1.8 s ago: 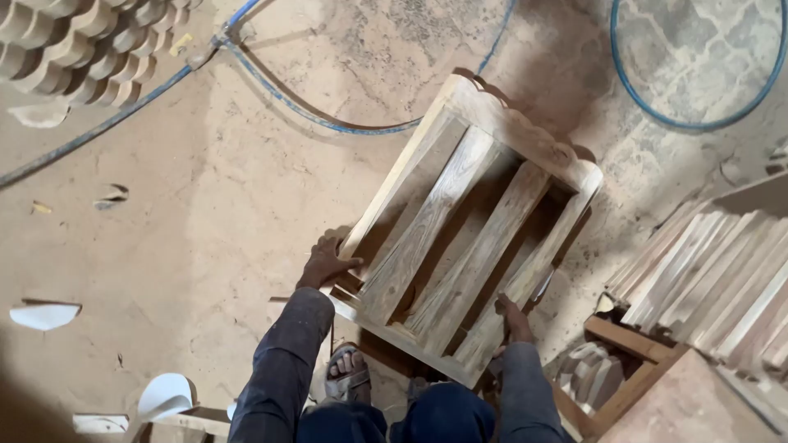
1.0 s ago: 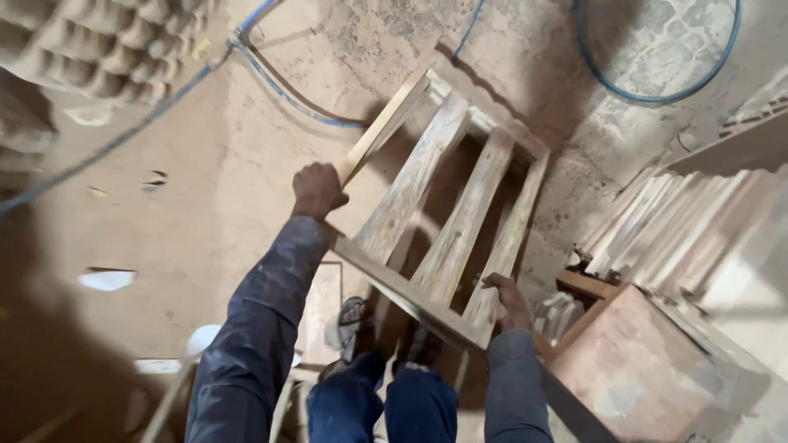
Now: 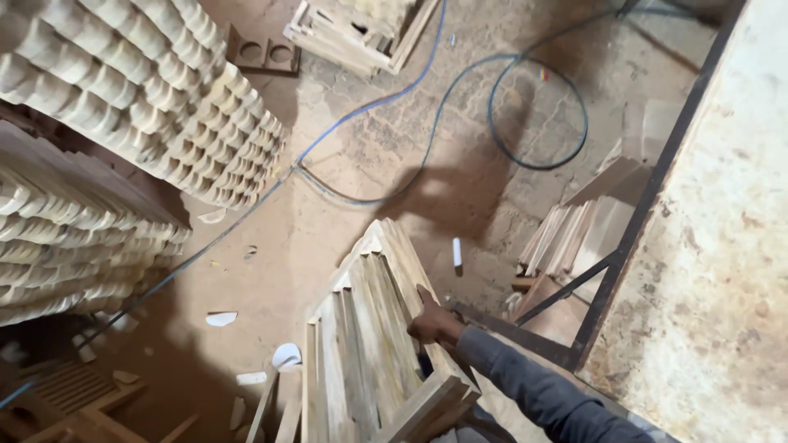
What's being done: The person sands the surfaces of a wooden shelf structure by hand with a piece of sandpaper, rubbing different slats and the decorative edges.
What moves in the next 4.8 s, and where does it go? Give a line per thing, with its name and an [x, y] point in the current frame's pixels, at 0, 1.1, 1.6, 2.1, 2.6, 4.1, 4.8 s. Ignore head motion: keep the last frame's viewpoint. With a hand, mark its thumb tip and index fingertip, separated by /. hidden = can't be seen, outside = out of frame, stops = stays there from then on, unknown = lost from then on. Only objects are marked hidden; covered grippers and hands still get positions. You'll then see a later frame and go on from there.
slatted wooden shelf frame with scalloped edge: [376, 338] [600, 339] [587, 307] [603, 320] [695, 357] [628, 360] [622, 385]
stack of slatted wooden frames: [388, 351] [591, 344] [604, 327] [619, 339] [705, 378] [628, 401] [628, 401]
dark piece of sandpaper: hidden [753, 442] [734, 431] outside outside outside outside
left hand: [320, 402]/[320, 397] [450, 370]/[447, 321] [456, 359]/[452, 329] [476, 373]/[472, 345] [571, 339]/[588, 311] [535, 313]/[531, 268] [532, 316]/[524, 270]
right hand: [411, 329]/[419, 288] outside/[694, 422] [704, 442]/[735, 432] outside outside outside outside

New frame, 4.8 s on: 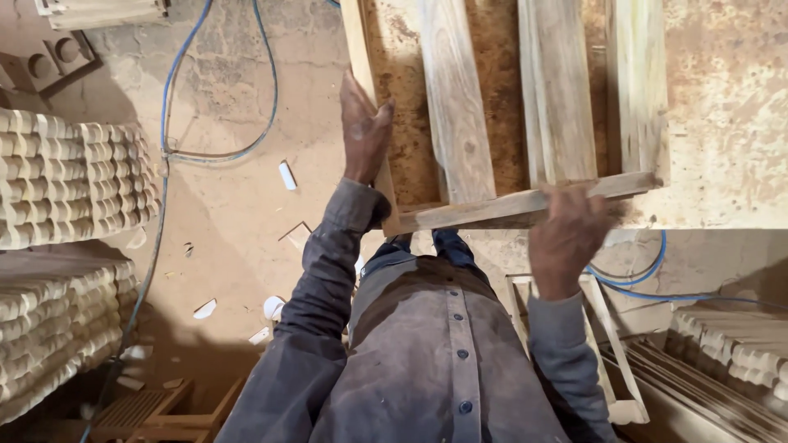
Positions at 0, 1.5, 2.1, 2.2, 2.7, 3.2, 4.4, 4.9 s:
slatted wooden shelf frame with scalloped edge: [507, 98] [522, 108] [522, 105] [524, 106] [496, 78] [371, 5] [457, 39] [448, 71]
dark piece of sandpaper: [560, 193] [394, 241] [408, 225] [410, 227] [419, 240] [650, 174] outside [707, 5]
left hand: [391, 101]/[348, 63] [398, 88]/[361, 50] [402, 83]/[363, 47] [403, 82]/[365, 47] [374, 94]/[334, 43] outside outside [458, 20]/outside
right hand: [556, 200]/[550, 190] [424, 249]/[408, 230] [423, 228]/[418, 213] [411, 229]/[405, 213] [425, 238]/[420, 223] [632, 178]/[631, 161] outside [706, 18]/outside

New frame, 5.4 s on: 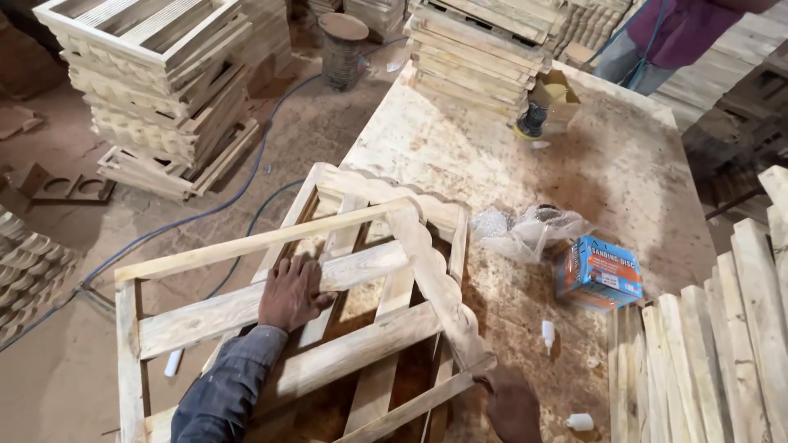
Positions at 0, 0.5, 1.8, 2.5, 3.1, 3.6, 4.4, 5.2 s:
slatted wooden shelf frame with scalloped edge: [302, 332] [319, 333] [309, 304] [309, 301] [331, 328] [323, 325] [315, 325] [318, 333]
dark piece of sandpaper: [483, 381] [469, 278] [453, 207] [459, 212] [458, 212] [451, 232] [437, 253] [449, 243]
left hand: [333, 299]/[315, 264] [342, 303]/[328, 264] [345, 292]/[331, 257] [354, 286]/[334, 263] [360, 292]/[338, 267] [362, 286]/[338, 264] [359, 284]/[338, 258] [361, 301]/[339, 266]
right hand: [489, 383]/[480, 370] [466, 280]/[463, 271] [451, 209]/[452, 203] [464, 214]/[461, 207] [460, 213]/[451, 205] [452, 239]/[455, 235] [449, 279]/[433, 264] [456, 251]/[451, 245]

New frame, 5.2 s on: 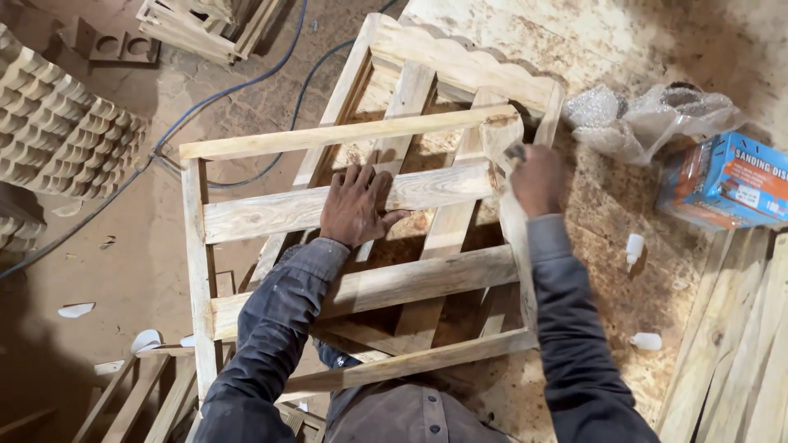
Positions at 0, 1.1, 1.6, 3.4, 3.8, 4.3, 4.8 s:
slatted wooden shelf frame with scalloped edge: [359, 246] [363, 234] [360, 238] [373, 184] [382, 174] stops
dark piece of sandpaper: [515, 153] [520, 254] [530, 268] hidden hidden [470, 324] [467, 334]
bubble wrap bundle: [646, 119] [646, 119] [646, 119] [581, 185] [473, 281] [400, 300] [328, 257]
left hand: [406, 217]/[383, 175] [407, 214]/[382, 170] [408, 212]/[379, 171] [420, 264]/[427, 215] [344, 259]/[400, 253] [374, 327]/[400, 290] [324, 309]/[303, 238]
right hand: [521, 162]/[516, 154] [521, 251]/[520, 247] [517, 282]/[519, 273] [633, 247]/[672, 222] [485, 285]/[488, 243] [472, 336]/[455, 305] [469, 346]/[470, 337]

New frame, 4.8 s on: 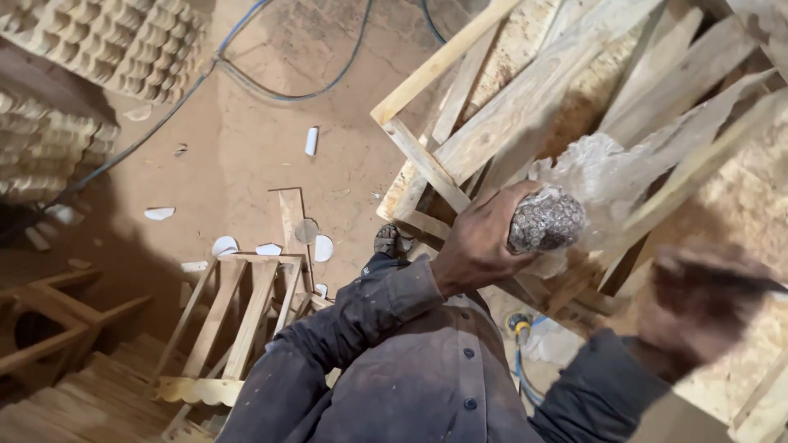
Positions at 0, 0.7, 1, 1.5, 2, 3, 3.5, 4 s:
slatted wooden shelf frame with scalloped edge: [591, 105] [591, 105] [529, 159] [628, 131] [714, 79] [730, 98] outside outside
dark piece of sandpaper: [733, 281] [732, 357] [756, 331] outside outside outside outside hidden
bubble wrap bundle: [573, 203] [672, 314] [686, 294] [764, 298] stops
left hand: [554, 257]/[537, 182] [483, 280]/[510, 228] [439, 262]/[461, 226] [668, 240]/[652, 193] [778, 259]/[770, 158] outside outside outside
right hand: [736, 294]/[741, 284] [724, 346]/[718, 320] [750, 340]/[754, 339] outside outside outside outside outside

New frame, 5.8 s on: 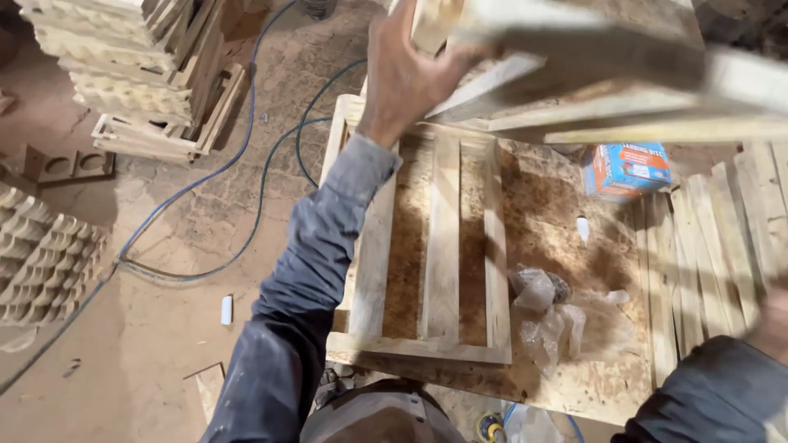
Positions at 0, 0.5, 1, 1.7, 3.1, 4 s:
slatted wooden shelf frame with scalloped edge: [591, 74] [519, 126] [487, 150] [364, 208] [377, 223] [380, 230]
dark piece of sandpaper: hidden [713, 205] [674, 245] [525, 335] [487, 302] [434, 301]
right hand: outside [730, 209]/[713, 202] [680, 248]/[675, 248] [524, 337]/[525, 334] [488, 305]/[480, 293] [446, 301]/[441, 293]

